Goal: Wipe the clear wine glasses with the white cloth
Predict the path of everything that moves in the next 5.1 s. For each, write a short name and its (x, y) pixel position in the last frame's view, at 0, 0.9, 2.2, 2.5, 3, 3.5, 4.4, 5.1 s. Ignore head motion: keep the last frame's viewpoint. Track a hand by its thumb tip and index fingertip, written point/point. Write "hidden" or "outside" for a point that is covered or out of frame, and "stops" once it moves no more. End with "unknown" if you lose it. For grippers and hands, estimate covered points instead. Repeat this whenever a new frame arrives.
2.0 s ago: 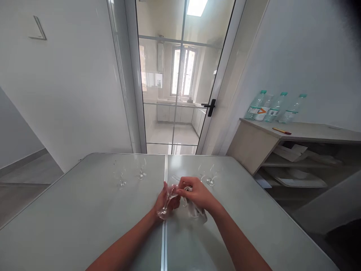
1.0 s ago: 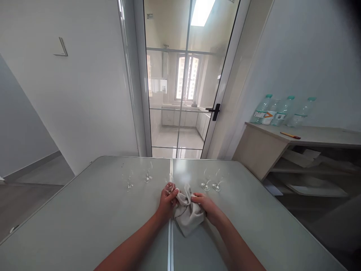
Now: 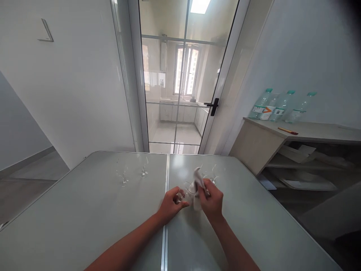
white cloth: (198, 188) (189, 190) (195, 200) (189, 190) (193, 188) (197, 196) (191, 196) (191, 183)
left hand: (188, 204)/(184, 199) (190, 206)/(187, 202) (191, 213)/(190, 208) (190, 207)/(188, 204) (190, 207)/(189, 205) (190, 205)/(191, 208) (184, 206)/(181, 215) (183, 198)/(180, 209)
right hand: (200, 186)/(196, 186) (188, 198)/(180, 189) (196, 194)/(187, 194) (189, 192)/(184, 190) (188, 195)/(183, 192) (189, 191)/(191, 193) (202, 187)/(186, 181) (187, 195)/(182, 184)

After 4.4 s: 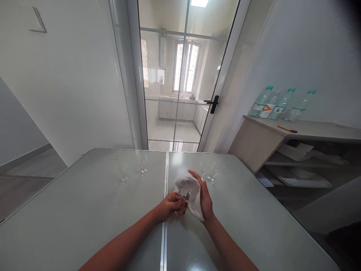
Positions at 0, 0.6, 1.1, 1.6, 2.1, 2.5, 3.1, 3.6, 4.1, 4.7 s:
white cloth: (191, 193) (191, 180) (190, 194) (183, 190) (176, 195) (182, 205) (180, 193) (181, 201) (187, 195) (191, 186)
clear wine glass: (185, 195) (184, 196) (186, 198) (180, 187) (175, 181) (174, 185) (174, 184) (174, 185) (171, 183) (173, 181)
left hand: (183, 202)/(181, 211) (182, 195)/(180, 205) (189, 206)/(184, 215) (183, 192)/(186, 192) (182, 189)/(180, 185) (167, 183)/(176, 175) (170, 183)/(173, 175) (171, 185)/(174, 175) (171, 188)/(170, 175) (168, 182)/(165, 171)
right hand: (202, 184)/(186, 178) (187, 192)/(181, 181) (188, 191)/(191, 202) (191, 185)/(184, 174) (179, 190)/(174, 184) (179, 192)/(176, 193) (184, 193)/(179, 189) (182, 200)/(180, 195) (189, 188)/(188, 187) (190, 186)/(193, 196)

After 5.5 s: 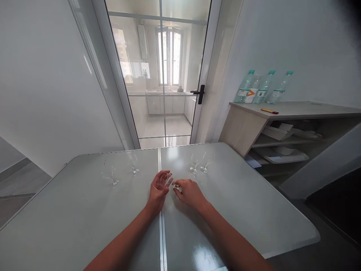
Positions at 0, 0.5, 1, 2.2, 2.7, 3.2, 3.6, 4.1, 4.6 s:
white cloth: (179, 188) (214, 176) (220, 185) hidden (167, 181) (182, 186) (175, 182) (175, 198) (185, 178)
clear wine glass: (168, 181) (224, 159) (221, 163) (216, 162) stops
clear wine glass: (134, 164) (134, 164) (134, 164) (135, 166) (147, 167) (172, 180) (160, 176) (162, 175) (166, 180)
left hand: (168, 188)/(165, 173) (165, 180)/(169, 178) (168, 181)/(172, 182) (157, 175)/(161, 177) (159, 175)/(162, 178) (178, 190)/(177, 185) (169, 181)/(165, 181) (171, 183)/(166, 183) (164, 179)/(172, 184)
right hand: (176, 189)/(176, 190) (217, 160)/(216, 159) (218, 167)/(218, 166) (136, 169)/(134, 156) (152, 161)/(153, 163) (186, 181)/(181, 167) (182, 174)/(179, 175) (179, 189)/(177, 189) (190, 170)/(190, 175)

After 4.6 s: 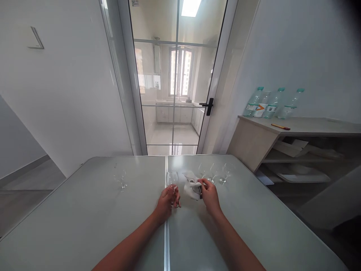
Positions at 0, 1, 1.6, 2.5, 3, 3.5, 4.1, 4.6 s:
white cloth: (192, 187) (189, 193) (189, 193) (188, 197) (187, 197) (188, 193) (188, 198) (188, 188)
clear wine glass: (173, 188) (183, 198) (185, 197) (183, 201) (184, 198) (184, 196) (185, 200) (179, 193)
left hand: (171, 187)/(178, 193) (186, 203)/(185, 206) (188, 203)/(184, 203) (182, 201)/(179, 210) (183, 201)/(181, 207) (184, 201)/(183, 202) (181, 200)/(180, 210) (179, 191)/(182, 192)
right hand: (198, 180)/(197, 186) (192, 194)/(189, 190) (194, 183)/(190, 187) (191, 197)/(185, 197) (193, 189)/(188, 191) (194, 186)/(189, 189) (197, 192)/(192, 192) (192, 185)/(187, 176)

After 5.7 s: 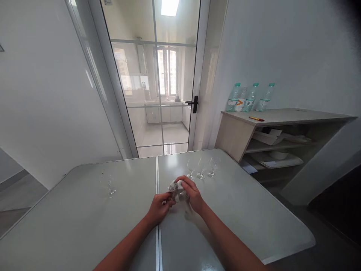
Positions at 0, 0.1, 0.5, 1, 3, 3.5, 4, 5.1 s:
white cloth: (179, 190) (177, 196) (180, 210) (180, 216) hidden (223, 207) (177, 181) (168, 195)
clear wine glass: (174, 191) (171, 191) (171, 186) (171, 190) (213, 178) stops
clear wine glass: (109, 184) (109, 184) (109, 184) (109, 184) (109, 184) (117, 185) (163, 194) (166, 197)
left hand: (174, 200)/(173, 204) (172, 195)/(172, 197) (170, 190)/(170, 187) (171, 194)/(168, 198) (104, 193)/(104, 184) (122, 186)/(123, 185) (160, 198)/(163, 192) (159, 201)/(162, 197)
right hand: (180, 184)/(176, 182) (181, 181)/(177, 180) (179, 187)/(178, 188) (170, 195)/(168, 192) unknown

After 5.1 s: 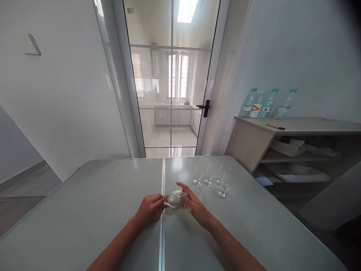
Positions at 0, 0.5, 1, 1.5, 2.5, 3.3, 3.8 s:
left hand: (166, 204)/(170, 200) (168, 206)/(165, 218) (169, 206)/(169, 214) (171, 204)/(173, 204) (172, 207)/(174, 207) (169, 198)/(171, 196) (173, 208)/(176, 213)
right hand: (186, 193)/(178, 184) (183, 211)/(173, 199) (183, 201)/(174, 193) (187, 189)/(183, 186) unknown

